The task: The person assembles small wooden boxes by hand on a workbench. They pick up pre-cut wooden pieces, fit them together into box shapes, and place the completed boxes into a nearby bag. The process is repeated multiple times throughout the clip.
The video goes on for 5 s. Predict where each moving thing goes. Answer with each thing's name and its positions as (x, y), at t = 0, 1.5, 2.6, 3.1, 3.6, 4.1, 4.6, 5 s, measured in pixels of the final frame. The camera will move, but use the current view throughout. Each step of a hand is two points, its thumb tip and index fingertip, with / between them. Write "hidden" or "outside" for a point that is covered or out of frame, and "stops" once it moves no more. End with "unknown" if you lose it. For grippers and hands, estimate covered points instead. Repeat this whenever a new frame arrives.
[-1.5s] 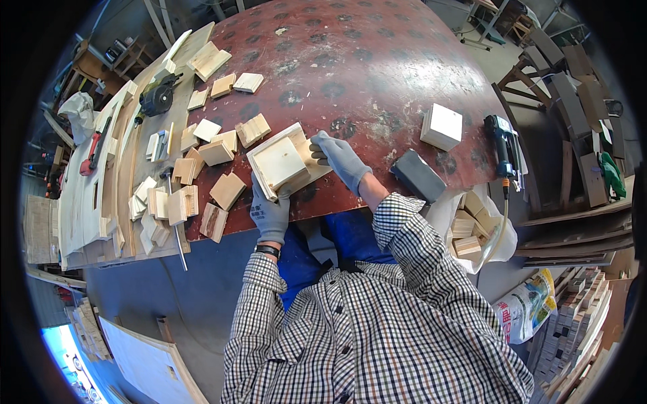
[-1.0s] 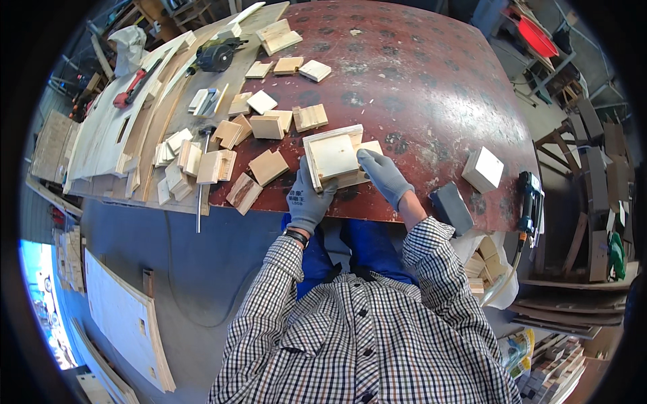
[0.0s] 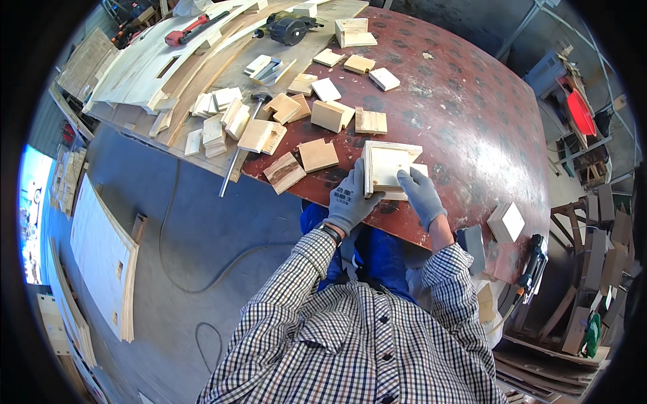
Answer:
left hand: (380, 194)/(360, 157) (379, 193)/(360, 159) (374, 193)/(354, 158) (365, 190)/(347, 158) (349, 190)/(336, 171) (331, 187)/(319, 168) (334, 186)/(320, 178) (320, 185)/(313, 175)
right hand: (400, 171)/(399, 174) (388, 206)/(408, 168) (387, 197)/(402, 169) (386, 201)/(404, 174) (405, 209)/(426, 193) (401, 208)/(414, 193) (389, 201)/(393, 186) (391, 200)/(394, 184)

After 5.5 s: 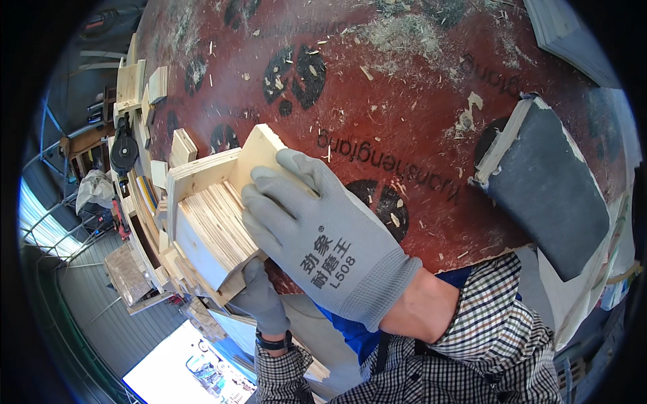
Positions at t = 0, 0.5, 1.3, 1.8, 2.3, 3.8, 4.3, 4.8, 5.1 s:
left hand: (246, 260)/(234, 255) (253, 255)/(235, 248) (270, 236)/(238, 228) (262, 234)/(237, 225) (268, 231)/(239, 219) (264, 229)/(231, 216) (265, 227)/(229, 214) (265, 224)/(231, 219) (265, 222)/(231, 218)
right hand: (281, 244)/(261, 212) (285, 247)/(254, 208) (298, 224)/(243, 189) (289, 228)/(244, 181) (273, 225)/(243, 180) (275, 214)/(254, 172) (274, 215)/(251, 169) (243, 228)/(250, 153) (216, 222)/(258, 172)

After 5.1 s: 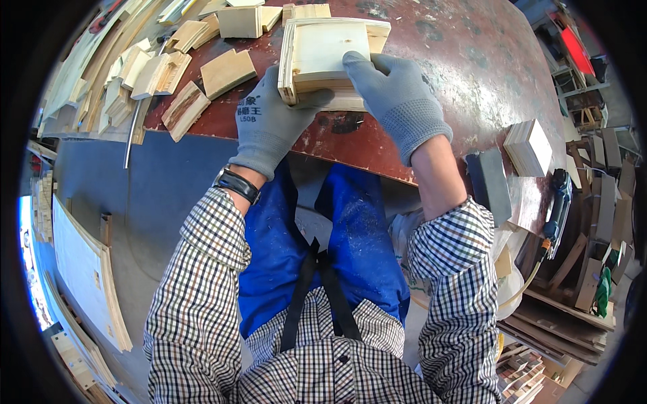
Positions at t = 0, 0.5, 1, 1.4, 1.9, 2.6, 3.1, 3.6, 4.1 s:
stack of plywood squares: (330, 53) (333, 45) (452, 55) (466, 86) stops
plywood square with brown patch: hidden hidden (334, 65) (334, 65) (334, 65) (334, 65) (336, 57) (409, 73) (343, 65)
left hand: (330, 97)/(297, 71) (333, 95)/(298, 70) (337, 95)/(295, 70) (338, 97)/(295, 73) (333, 95)/(293, 77) (333, 111)/(294, 78) (332, 116)/(295, 76) (336, 108)/(296, 74) (330, 107)/(297, 71)
right hand: (346, 59)/(365, 74) (340, 45)/(363, 58) (466, 56)/(464, 63) (473, 88)/(474, 98) (377, 82)/(382, 59) (341, 112)/(370, 66) (352, 105)/(353, 77) (433, 103)/(417, 104) (338, 97)/(338, 124)

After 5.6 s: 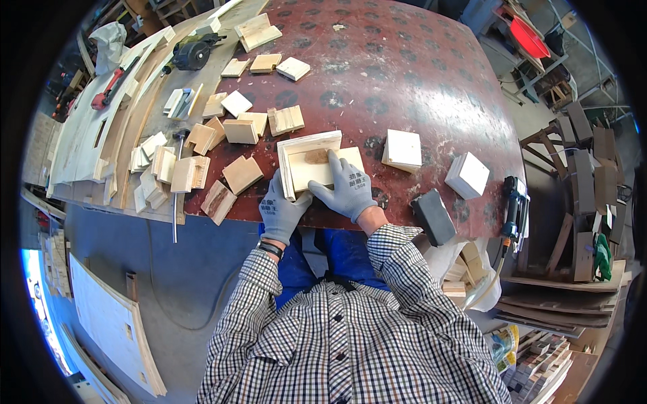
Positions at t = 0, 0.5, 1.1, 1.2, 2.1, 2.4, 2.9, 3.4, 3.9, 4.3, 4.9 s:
right hand: (312, 186)/(334, 154) (315, 185)/(333, 154) (334, 179)/(330, 168) (340, 180)/(342, 158) (331, 182)/(338, 156) (331, 181)/(330, 161) (334, 166)/(329, 153) (304, 148)/(302, 131) (324, 187)/(334, 158) (322, 187)/(332, 157) (321, 193)/(332, 159)

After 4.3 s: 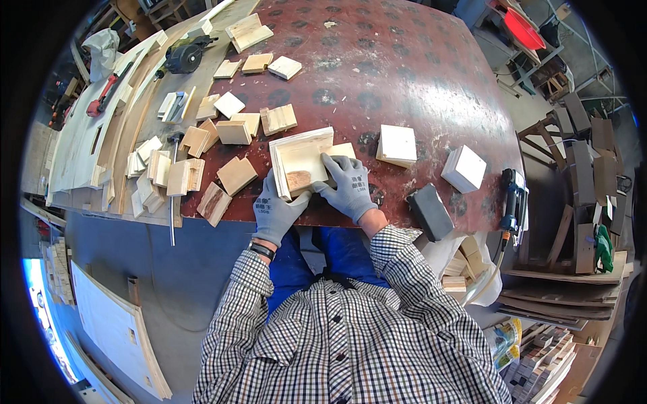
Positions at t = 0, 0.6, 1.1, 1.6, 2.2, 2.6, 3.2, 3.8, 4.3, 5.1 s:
plywood square with brown patch: (304, 171) (306, 169) (310, 168) (311, 166) (310, 168) (308, 168) (305, 169) (306, 169) (304, 172) (350, 174)
right hand: (316, 185)/(325, 155) (314, 191)/(325, 156) (312, 192)/(323, 157) (315, 192)/(323, 164) (316, 188)/(325, 161) (315, 189)/(325, 156) (314, 190)/(326, 155) (314, 192)/(327, 156) (320, 179)/(326, 154) (382, 168)/(384, 149)

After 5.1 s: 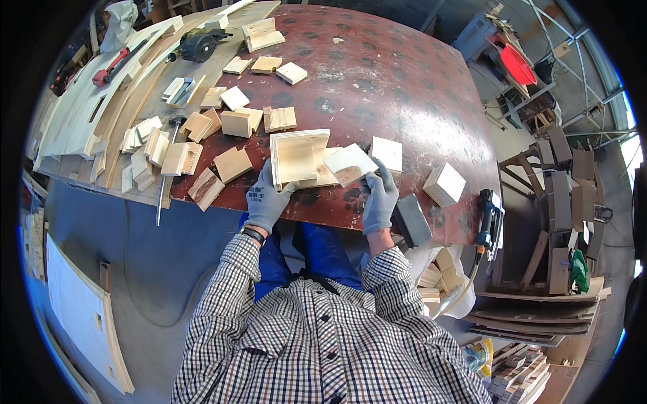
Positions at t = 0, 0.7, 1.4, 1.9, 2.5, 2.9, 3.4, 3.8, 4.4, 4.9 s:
plywood square with brown patch: (350, 165) (363, 183) stops
plain pale plywood square: (296, 165) (296, 165) (296, 165) (293, 162) (345, 158) (331, 167) (327, 156) (294, 164) stops
right hand: (370, 175)/(373, 158) (371, 198)/(381, 192) (373, 160)/(399, 156) (302, 172)/(316, 173) (357, 159)/(359, 166) (343, 166)/(349, 169) (339, 159)/(342, 161) (311, 166)/(315, 167) (311, 180)/(315, 172) (309, 183)/(316, 172)

